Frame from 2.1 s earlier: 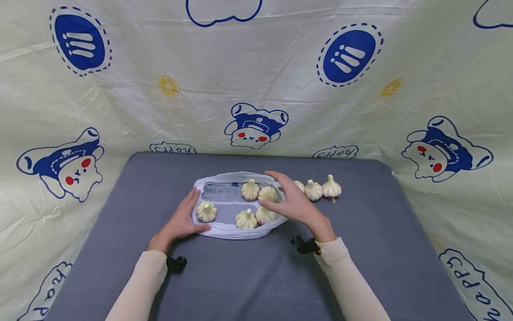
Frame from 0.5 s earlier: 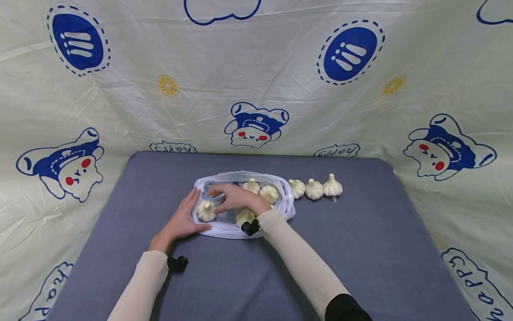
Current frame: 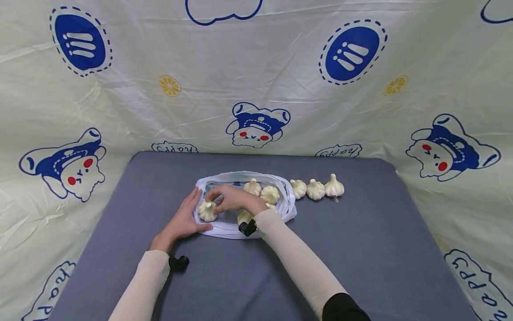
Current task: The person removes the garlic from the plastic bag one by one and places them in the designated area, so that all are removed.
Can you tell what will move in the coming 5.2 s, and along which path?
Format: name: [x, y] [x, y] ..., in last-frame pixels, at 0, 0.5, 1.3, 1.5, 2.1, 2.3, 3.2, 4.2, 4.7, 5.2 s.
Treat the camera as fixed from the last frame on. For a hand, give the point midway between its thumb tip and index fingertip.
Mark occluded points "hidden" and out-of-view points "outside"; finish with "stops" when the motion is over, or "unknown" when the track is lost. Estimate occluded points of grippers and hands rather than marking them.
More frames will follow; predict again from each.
white garlic bulb: [208, 211] [207, 213] [208, 213] [210, 211] [223, 197] [232, 193] [295, 185] [348, 185] [357, 188] [357, 190]
right hand: [220, 206] [220, 208] [221, 207] [223, 206] [237, 195] [246, 192] [308, 183] [360, 185] [369, 188] [368, 189]

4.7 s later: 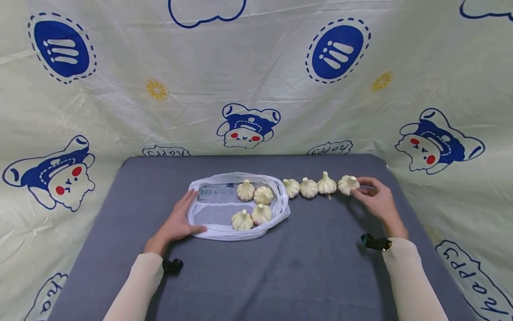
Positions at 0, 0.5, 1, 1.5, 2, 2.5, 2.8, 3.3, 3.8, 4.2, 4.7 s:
right hand: [360, 184] [359, 185] [358, 186] [357, 187] [359, 186] [353, 175] [330, 176] [287, 187] [262, 196] [246, 201] [244, 207]

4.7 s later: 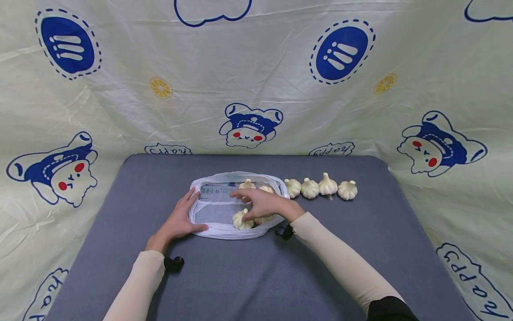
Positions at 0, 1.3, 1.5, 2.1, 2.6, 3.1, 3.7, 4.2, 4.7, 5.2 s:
white garlic bulb: [243, 220] [237, 218] [236, 216] [238, 204] [267, 195] [290, 193] [298, 204] [295, 207] stops
right hand: [245, 207] [245, 215] [244, 212] [248, 202] [278, 192] [300, 191] [309, 200] stops

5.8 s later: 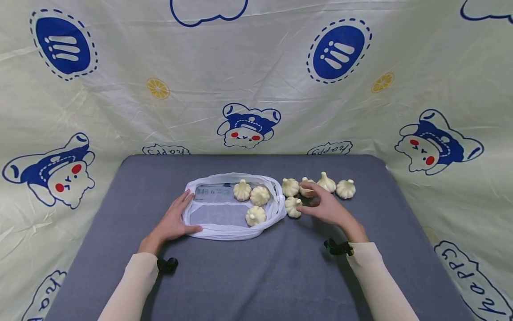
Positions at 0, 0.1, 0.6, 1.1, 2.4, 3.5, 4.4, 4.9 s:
white garlic bulb: [256, 216] [256, 216] [256, 216] [256, 216] [242, 217] [246, 209] [287, 192] [311, 195]
right hand: [306, 195] [305, 193] [287, 190] [266, 203] [249, 213] [253, 208] [299, 190] [322, 192]

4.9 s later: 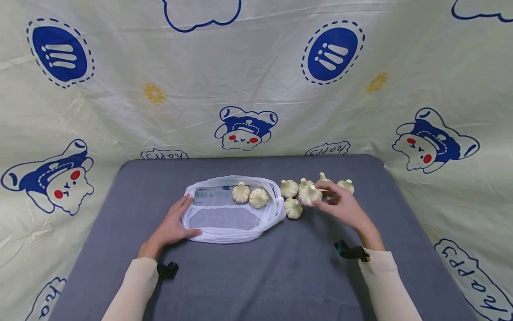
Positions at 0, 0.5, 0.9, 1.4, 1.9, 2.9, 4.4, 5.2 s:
white garlic bulb: [309, 195] [315, 202] [314, 206] stops
right hand: [320, 192] [326, 199] [326, 203] [326, 204] [324, 204] [323, 189] [276, 183] [253, 185]

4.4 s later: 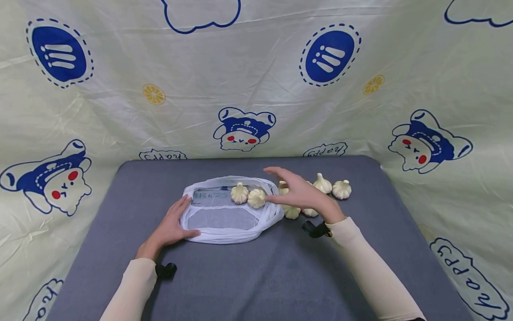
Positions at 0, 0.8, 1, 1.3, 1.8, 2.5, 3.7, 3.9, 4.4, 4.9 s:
white garlic bulb: [240, 193] [240, 193] [239, 193] [236, 194] [228, 200] [224, 204] [216, 208] [217, 208] [220, 206] [231, 206]
right hand: [274, 183] [252, 186] [249, 187] [243, 189] [234, 194] [235, 200] [228, 205] [228, 206] [232, 205] [244, 205]

